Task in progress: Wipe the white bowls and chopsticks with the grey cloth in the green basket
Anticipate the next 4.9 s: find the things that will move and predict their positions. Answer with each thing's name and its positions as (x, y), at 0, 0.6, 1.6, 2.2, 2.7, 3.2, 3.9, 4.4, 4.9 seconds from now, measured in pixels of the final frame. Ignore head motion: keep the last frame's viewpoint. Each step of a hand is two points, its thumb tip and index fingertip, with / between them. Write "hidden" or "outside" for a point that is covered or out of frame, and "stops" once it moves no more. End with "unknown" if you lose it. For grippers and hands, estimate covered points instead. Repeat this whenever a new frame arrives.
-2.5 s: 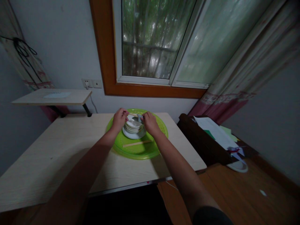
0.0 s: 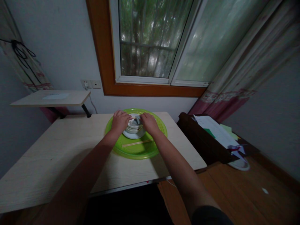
grey cloth: (137, 120) (149, 116) (144, 118) (145, 117) (143, 118) (142, 120) (140, 122) (148, 115) (148, 115)
pair of wooden chopsticks: (133, 118) (134, 112) (137, 116) (138, 114) (140, 113) (141, 114) (143, 114) (144, 113) (146, 112)
left hand: (132, 119)/(133, 120) (125, 115)/(126, 116) (132, 119)/(134, 119) (132, 118)/(133, 119) (132, 118)/(134, 117) (134, 120)/(134, 121) stops
right hand: (140, 120)/(139, 118) (153, 111)/(151, 112) (147, 112)/(145, 114) (148, 111)/(147, 113) (146, 112)/(145, 114) (144, 113)/(143, 114) (141, 116)/(140, 118) (152, 108)/(152, 111) (151, 109)/(151, 111)

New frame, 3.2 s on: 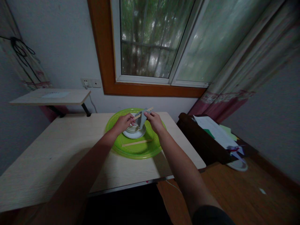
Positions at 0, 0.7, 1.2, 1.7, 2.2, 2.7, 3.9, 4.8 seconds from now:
grey cloth: (142, 119) (140, 122) (148, 115) (148, 115) (149, 114) (141, 122) (149, 115) (148, 117)
pair of wooden chopsticks: (142, 114) (143, 113) (145, 113) (146, 112) stops
right hand: (145, 113)/(143, 114) (141, 116)/(140, 117) (152, 108)/(153, 111) (152, 109)/(151, 111) (154, 108)/(153, 111) (142, 115)/(142, 116) (155, 107)/(156, 113) (153, 108)/(153, 113)

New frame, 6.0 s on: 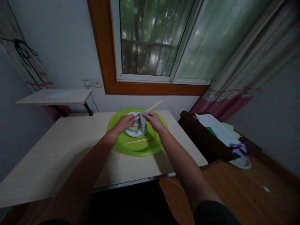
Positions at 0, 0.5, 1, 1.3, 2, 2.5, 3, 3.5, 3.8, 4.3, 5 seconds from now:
grey cloth: (143, 121) (149, 115) (147, 117) (155, 110) (144, 114) (148, 114) (148, 111) (153, 110) (150, 112) (138, 116) (141, 116)
pair of wooden chopsticks: (148, 111) (148, 111) (147, 111) (147, 113) (147, 111) (145, 110) (147, 111) (153, 112) (153, 118) (146, 117) (138, 112)
left hand: (137, 119)/(136, 121) (137, 121)/(136, 122) (137, 120)/(136, 123) (137, 121)/(136, 123) (137, 120)/(136, 122) (137, 120)/(135, 122) (138, 122)/(136, 124) (137, 119)/(135, 124) (132, 114)/(133, 116) (135, 115)/(135, 115) (125, 111)/(127, 112)
right hand: (142, 114)/(143, 117) (154, 107)/(153, 111) (149, 109)/(150, 112) (160, 105)/(161, 108) (146, 113)/(149, 109) (154, 108)/(159, 112) (154, 107)/(156, 109) (158, 105)/(158, 109) (154, 108)/(154, 108) (140, 117)/(138, 116) (145, 115)/(143, 114)

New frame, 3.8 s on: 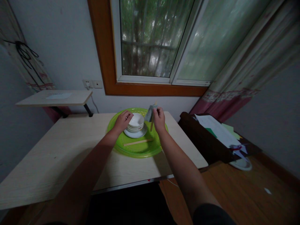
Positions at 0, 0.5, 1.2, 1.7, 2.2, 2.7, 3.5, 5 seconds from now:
grey cloth: (150, 113) (138, 117) (141, 117) (138, 120) (139, 119) (138, 121) (141, 118) (137, 121)
pair of wooden chopsticks: (153, 119) (146, 119) (138, 113) (146, 118) (137, 114) (141, 118) (136, 114) (145, 118)
left hand: (132, 115)/(133, 117) (134, 117)/(135, 116) (125, 112)/(127, 114) (133, 118)/(133, 120) (128, 114)/(129, 115) (131, 117)/(132, 119) (126, 114)/(128, 116) (133, 119)/(133, 121)
right hand: (154, 109)/(154, 109) (140, 118)/(138, 117) (145, 116)/(143, 115) (141, 119)/(139, 118) (143, 117)/(141, 117) (142, 119)/(140, 119) (145, 117)/(144, 115) (141, 120)/(139, 119)

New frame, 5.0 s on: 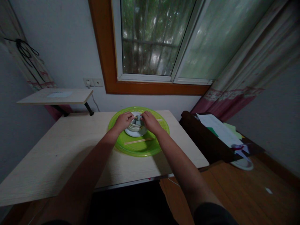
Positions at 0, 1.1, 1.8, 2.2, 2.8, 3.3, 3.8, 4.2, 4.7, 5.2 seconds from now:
grey cloth: (138, 120) (142, 118) (146, 115) (150, 112) (142, 115) (144, 114) (145, 117) (143, 115) (142, 116) (150, 112)
pair of wooden chopsticks: (146, 117) (138, 113) (138, 112) (138, 109) (141, 111) (142, 111) (140, 109) (141, 111) (142, 118) (150, 116)
left hand: (134, 118)/(134, 120) (130, 112)/(131, 111) (128, 114)/(130, 115) (129, 113)/(131, 114) (136, 116)/(136, 117) (136, 117)/(137, 118) (135, 116)/(135, 116) (138, 118)/(137, 119) (138, 122)/(139, 122) (133, 113)/(134, 115)
right hand: (142, 118)/(140, 118) (145, 116)/(145, 115) (150, 112)/(149, 111) (153, 109)/(153, 109) (148, 111)/(147, 112) (142, 117)/(143, 112) (148, 111)/(149, 113) (151, 109)/(148, 111) (146, 112)/(146, 113) (156, 107)/(155, 109)

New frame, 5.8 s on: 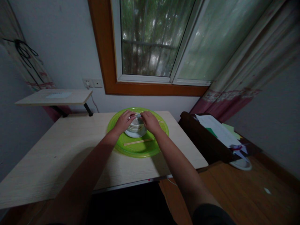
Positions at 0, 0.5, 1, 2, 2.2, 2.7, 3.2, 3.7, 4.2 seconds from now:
grey cloth: (139, 118) (140, 118) (143, 116) (143, 117) (143, 117) (139, 119) (149, 116) (149, 115) (144, 115)
pair of wooden chopsticks: (144, 118) (137, 116) (135, 113) (135, 113) (135, 114) (136, 118) (135, 112) (142, 112) (142, 112)
left hand: (136, 117)/(136, 115) (130, 114)/(131, 116) (126, 113)/(128, 114) (124, 112)/(126, 113) (126, 112)/(127, 112) (133, 118)/(134, 119) (125, 115)/(128, 116) (134, 118)/(134, 121) (135, 118)/(136, 121)
right hand: (141, 118)/(138, 117) (140, 118)/(139, 116) (144, 116)/(144, 114) (145, 116)/(144, 114) (144, 117)/(143, 116) (140, 119)/(140, 117) (151, 113)/(150, 112) (154, 109)/(152, 109) (149, 110)/(148, 111)

